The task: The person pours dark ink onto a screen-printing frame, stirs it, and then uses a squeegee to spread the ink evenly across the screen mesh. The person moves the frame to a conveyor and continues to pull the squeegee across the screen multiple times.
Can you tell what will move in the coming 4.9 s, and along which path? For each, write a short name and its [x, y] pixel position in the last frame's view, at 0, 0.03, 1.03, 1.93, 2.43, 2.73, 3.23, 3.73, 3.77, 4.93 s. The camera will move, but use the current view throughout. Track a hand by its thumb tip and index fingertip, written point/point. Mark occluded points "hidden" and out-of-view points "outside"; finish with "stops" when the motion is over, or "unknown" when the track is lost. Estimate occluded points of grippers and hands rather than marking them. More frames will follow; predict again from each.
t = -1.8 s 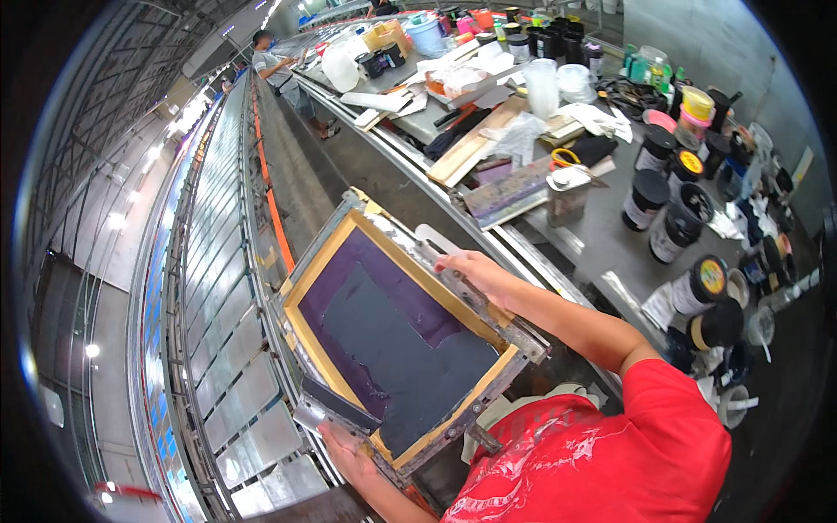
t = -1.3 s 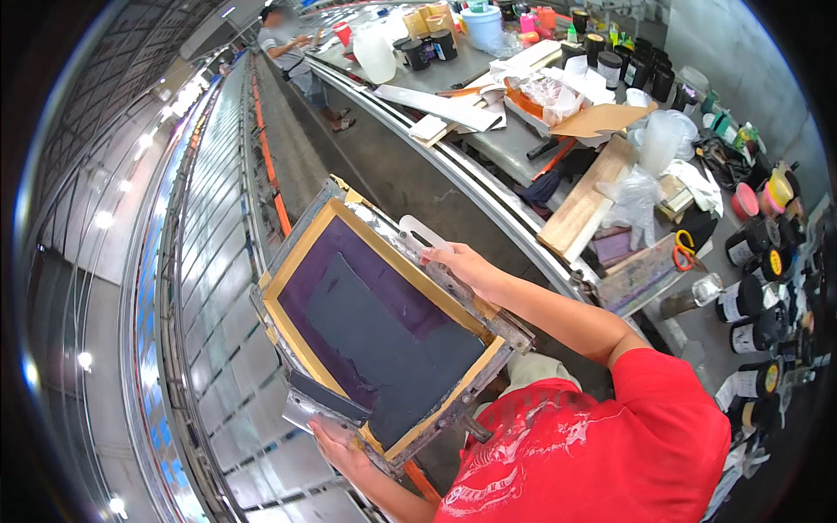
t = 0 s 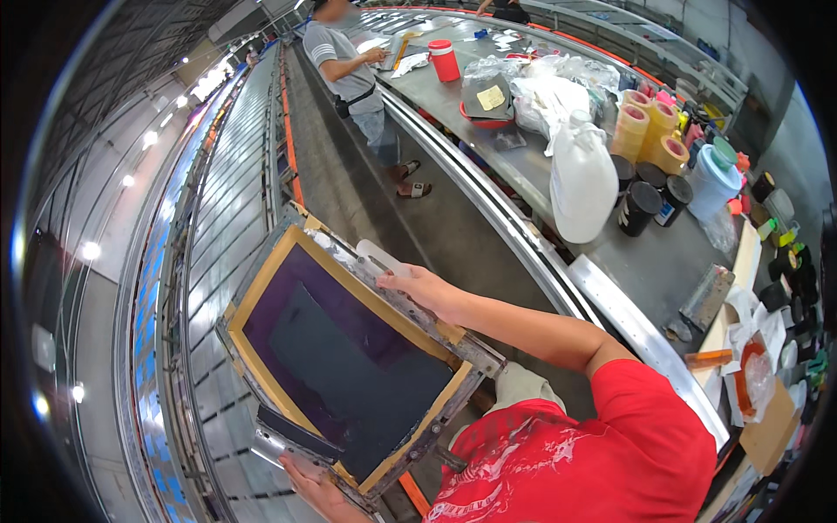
wood and metal screen-printing frame: [348, 356] [342, 340] [266, 161] [266, 116] [274, 93] [284, 79] [299, 61] [333, 43] [335, 43] [362, 59]
metal-handled squeegee: [296, 441] [289, 426] [237, 199] [245, 138] [254, 113] [265, 96] [282, 73] [321, 46] [323, 45] [346, 51]
left hand: [278, 461]/[285, 449] [271, 445]/[278, 435] [228, 205]/[233, 216] [239, 135]/[241, 144] [248, 110]/[250, 120] [259, 94]/[259, 102] [278, 72]/[279, 76] [317, 44]/[320, 48] [321, 43]/[323, 47] [343, 51]/[346, 53]
right hand: [378, 280]/[379, 284] [376, 265]/[377, 269] [305, 124]/[301, 132] [291, 92]/[290, 95] [293, 74]/[292, 78] [303, 63]/[302, 66] [318, 45]/[319, 49] [351, 35]/[355, 37] [354, 35]/[358, 37] [370, 53]/[372, 54]

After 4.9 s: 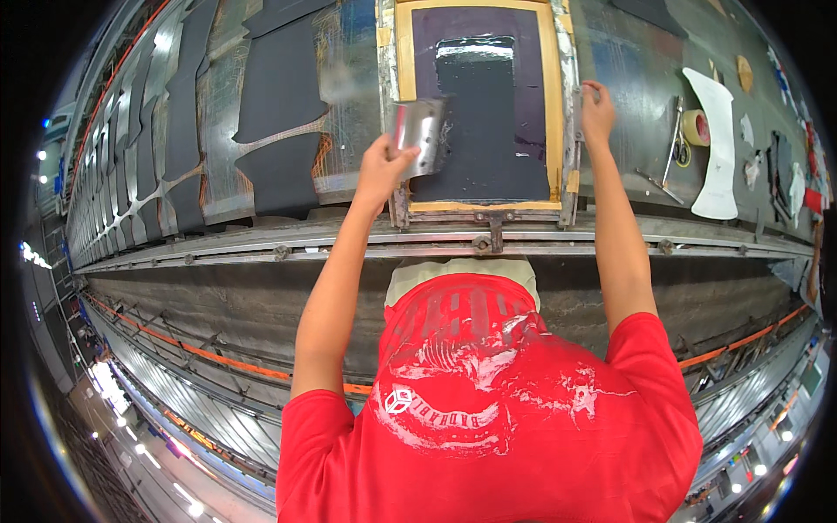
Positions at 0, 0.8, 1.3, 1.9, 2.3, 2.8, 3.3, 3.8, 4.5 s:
metal-handled squeegee: [418, 136] [466, 46] [476, 141] [472, 44] [479, 127] [471, 89] [475, 51] [482, 167] [481, 179]
left hand: [415, 146]/[407, 139] [454, 54]/[454, 41] [458, 146]/[472, 133] [454, 50]/[463, 44] [459, 130]/[475, 119] [456, 89]/[468, 83] [455, 54]/[460, 50] [464, 166]/[475, 161] [471, 179]/[476, 175]
right hand: [586, 87]/[586, 84] [572, 93]/[574, 87] [567, 92]/[571, 87] stops

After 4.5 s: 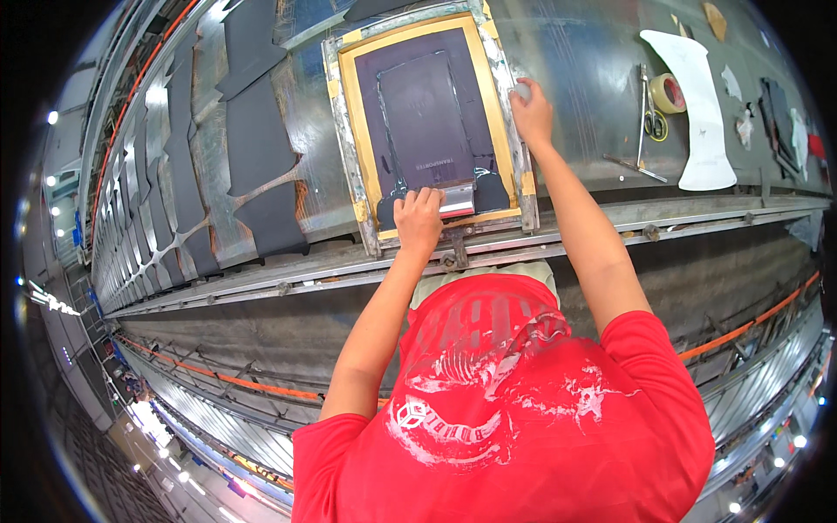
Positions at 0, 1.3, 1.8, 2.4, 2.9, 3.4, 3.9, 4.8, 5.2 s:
wood and metal screen-printing frame: [428, 126] [450, 121] stops
metal-handled squeegee: [445, 201] [421, 205] [439, 192] [437, 191] [439, 189] [433, 189] stops
left hand: [435, 203]/[439, 198] [402, 221]/[414, 201] [419, 204]/[433, 187] stops
right hand: [514, 94]/[520, 82] [523, 244]/[520, 235] [518, 222]/[516, 213] [521, 283]/[518, 275] [525, 275]/[523, 272] [510, 260]/[491, 243] [462, 177]/[458, 165] [743, 208]/[757, 196] [645, 184]/[625, 164]

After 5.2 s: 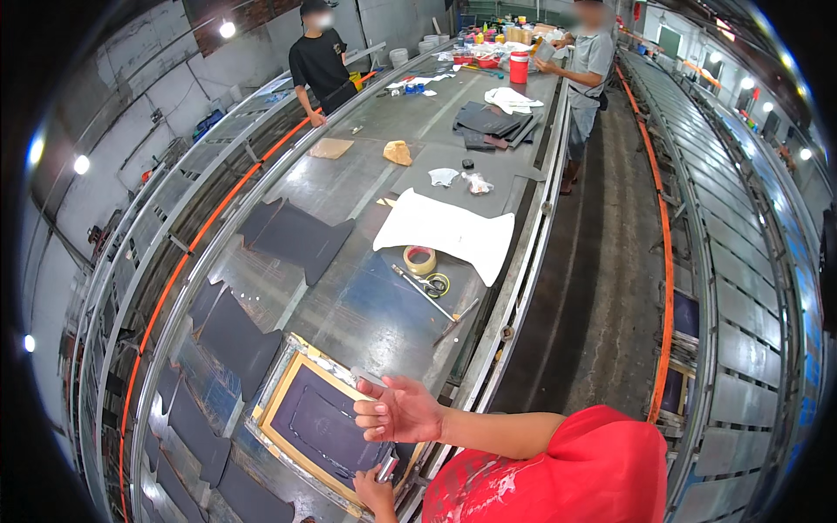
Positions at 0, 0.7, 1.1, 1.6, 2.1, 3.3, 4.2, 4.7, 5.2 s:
wood and metal screen-printing frame: [333, 425] [333, 425] [333, 425] [333, 425] [336, 417] [338, 422] [336, 420] [333, 419] [309, 447]
metal-handled squeegee: [386, 468] [387, 467] [384, 465] [388, 457] [383, 452] [389, 485] [363, 452] [392, 460] [376, 477]
left hand: [382, 479]/[379, 468] [382, 480]/[379, 469] [381, 475]/[376, 464] [386, 472]/[378, 460] [386, 468]/[377, 452] [399, 499]/[385, 493] [374, 464]/[363, 457] [394, 477]/[386, 459] [383, 491]/[368, 477]
right hand: [385, 378]/[361, 389] [476, 488]/[451, 497] [476, 453]/[458, 452] [408, 375]/[400, 364] [352, 355]/[350, 340] [352, 349]/[350, 346] [350, 350]/[350, 350] [350, 348]/[349, 347] [320, 364]/[319, 362]

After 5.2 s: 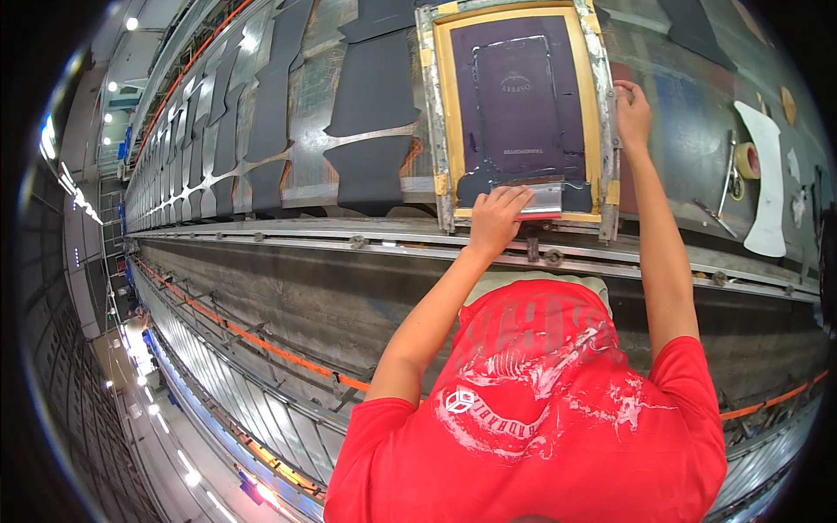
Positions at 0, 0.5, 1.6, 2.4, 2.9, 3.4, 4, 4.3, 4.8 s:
wood and metal screen-printing frame: [518, 112] [396, 122] [380, 134] [378, 133] [374, 135] [383, 136] stops
metal-handled squeegee: [532, 201] [407, 198] [382, 184] [377, 98] [372, 211] [363, 164] [385, 78] [388, 102] [378, 187]
left hand: [516, 216]/[529, 194] [398, 210]/[404, 192] [371, 188]/[375, 176] [366, 109]/[372, 99] [360, 219]/[369, 203] [348, 172]/[356, 157] [371, 86]/[378, 77] [374, 104]/[384, 97] [366, 184]/[375, 177]
right hand: [617, 87]/[614, 84] [490, 92]/[491, 91] [464, 105]/[468, 103] stops

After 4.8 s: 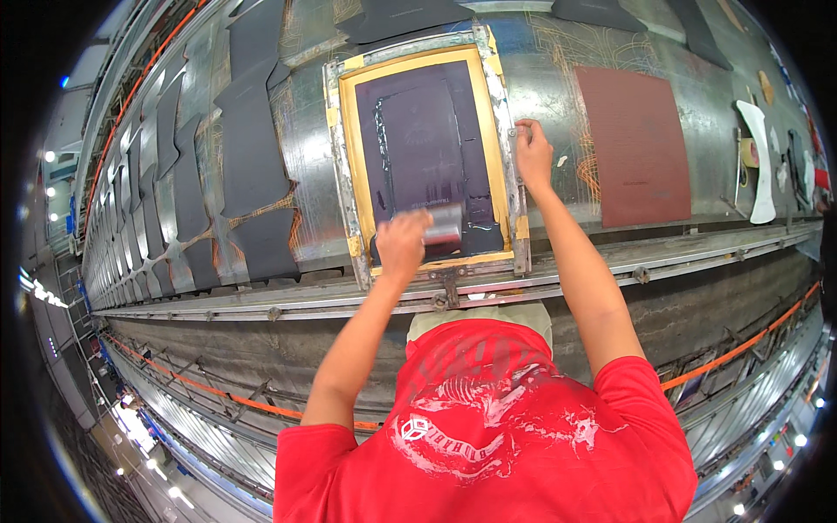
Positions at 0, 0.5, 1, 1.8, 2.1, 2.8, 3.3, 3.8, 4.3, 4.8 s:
wood and metal screen-printing frame: [425, 160] [425, 159] [426, 164] [428, 162] [426, 164] [425, 163] [425, 162] [425, 165] [313, 186] [287, 196]
metal-handled squeegee: [433, 228] [415, 82] [440, 224] [436, 217] [407, 92] [426, 158] [438, 245] [441, 248] [342, 263] [302, 266]
left hand: [415, 225]/[427, 216] [397, 91]/[398, 81] [421, 224]/[431, 214] [417, 220]/[427, 210] [392, 101]/[397, 90] [406, 162]/[415, 153] [431, 242]/[432, 238] [429, 260]/[435, 244] [334, 283]/[334, 259] [294, 282]/[293, 261]
right hand: [521, 125]/[520, 123] [522, 130]/[521, 129] [522, 126]/[520, 123] [521, 122]/[519, 118] [518, 126]/[516, 124] [519, 127]/[518, 125] [518, 123]/[516, 120] [522, 116]/[520, 113] [399, 131]/[402, 126] [351, 159]/[352, 155]

